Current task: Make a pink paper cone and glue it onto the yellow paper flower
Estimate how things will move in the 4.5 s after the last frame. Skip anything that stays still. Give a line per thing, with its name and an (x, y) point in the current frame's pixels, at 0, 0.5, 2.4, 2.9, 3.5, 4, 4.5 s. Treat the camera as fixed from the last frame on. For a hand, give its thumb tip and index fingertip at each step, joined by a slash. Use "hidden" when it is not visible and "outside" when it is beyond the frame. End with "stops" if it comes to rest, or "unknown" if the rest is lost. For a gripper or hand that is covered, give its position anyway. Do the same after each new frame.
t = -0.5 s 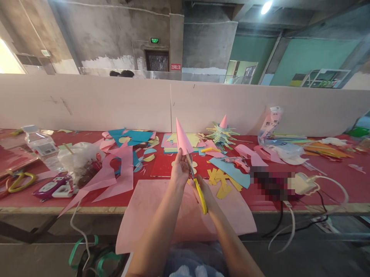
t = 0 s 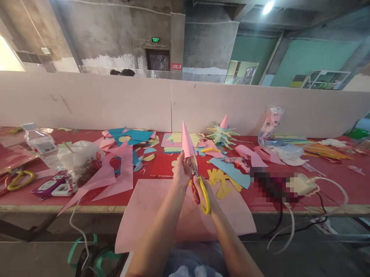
pink paper cone: (187, 142) (187, 143) hidden (190, 142) (173, 147) (177, 148) (179, 149)
scissors with yellow and red handles: (200, 188) (200, 188) (201, 186) (201, 185) (204, 184) (221, 177) (229, 177)
right hand: (193, 176)/(196, 188) (193, 177)/(197, 188) (194, 175)/(197, 185) (194, 175)/(198, 187) (197, 180)/(202, 184) (223, 172)/(225, 170) unknown

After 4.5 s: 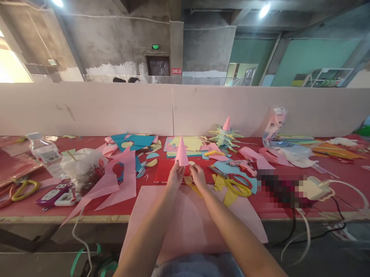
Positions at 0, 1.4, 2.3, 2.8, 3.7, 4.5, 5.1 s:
pink paper cone: (182, 154) (194, 152) (191, 153) (184, 151) (192, 154) (192, 156) (189, 156)
left hand: (178, 161)/(179, 160) (192, 168)/(191, 165) (188, 164)/(189, 167) (183, 162)/(183, 164) (190, 166)/(190, 169) (188, 169)/(187, 167) (187, 168)/(189, 165)

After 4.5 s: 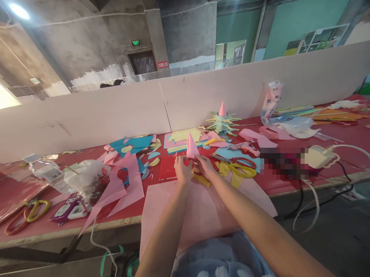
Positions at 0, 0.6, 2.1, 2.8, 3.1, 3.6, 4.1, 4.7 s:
pink paper cone: (191, 148) (189, 148) (189, 148) (191, 147) (189, 147) (187, 148) (189, 149) (183, 152)
left hand: (190, 161)/(189, 159) (189, 161)/(191, 157) (189, 159)/(190, 157) (190, 160)/(191, 157) (190, 158)/(189, 157) (188, 158)/(186, 158) (188, 157)/(184, 156) (186, 155)/(182, 152)
right hand: (195, 154)/(193, 156) (194, 155)/(192, 157) (193, 157)/(190, 156) (195, 156)/(192, 156) (194, 157)/(191, 157) (193, 157)/(190, 158) (192, 158)/(190, 158) (191, 160)/(189, 161)

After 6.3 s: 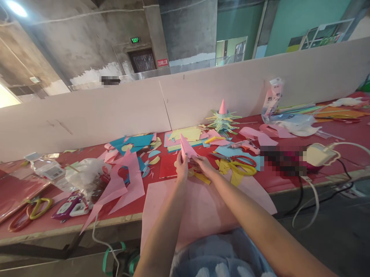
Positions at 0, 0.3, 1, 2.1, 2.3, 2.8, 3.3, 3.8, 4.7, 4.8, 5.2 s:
left hand: (186, 154)/(182, 150) (190, 155)/(183, 148) (190, 156)/(184, 150) (191, 157)/(188, 151) (191, 157)/(188, 151) (191, 157)/(188, 150) (192, 156)/(191, 153) (191, 156)/(189, 153) (189, 154)/(188, 155) unknown
right hand: (191, 157)/(189, 158) (193, 155)/(191, 156) (191, 157)/(190, 158) (193, 157)/(192, 158) (193, 157)/(192, 158) (193, 157)/(192, 158) (194, 156)/(192, 158) (199, 149)/(192, 155) (192, 156)/(193, 163) (190, 158)/(191, 163) (194, 153)/(190, 161)

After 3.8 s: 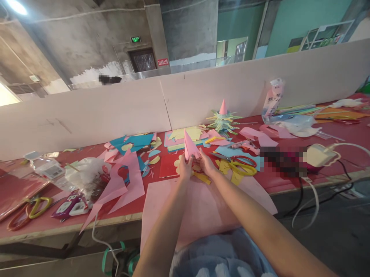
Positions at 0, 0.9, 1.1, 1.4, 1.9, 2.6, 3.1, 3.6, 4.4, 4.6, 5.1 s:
right hand: (199, 149)/(192, 155) (192, 156)/(193, 163) (190, 158)/(191, 163) (194, 153)/(190, 161) (193, 155)/(192, 160) (195, 154)/(194, 157) stops

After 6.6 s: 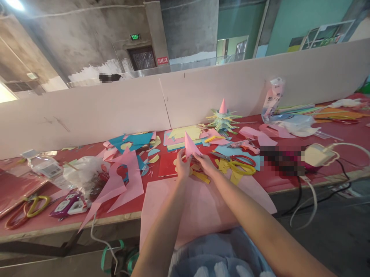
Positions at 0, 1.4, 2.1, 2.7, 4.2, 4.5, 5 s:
left hand: (190, 156)/(186, 148) (189, 154)/(190, 155) (187, 155)/(188, 154) (187, 155)/(188, 155) (189, 155)/(189, 158) stops

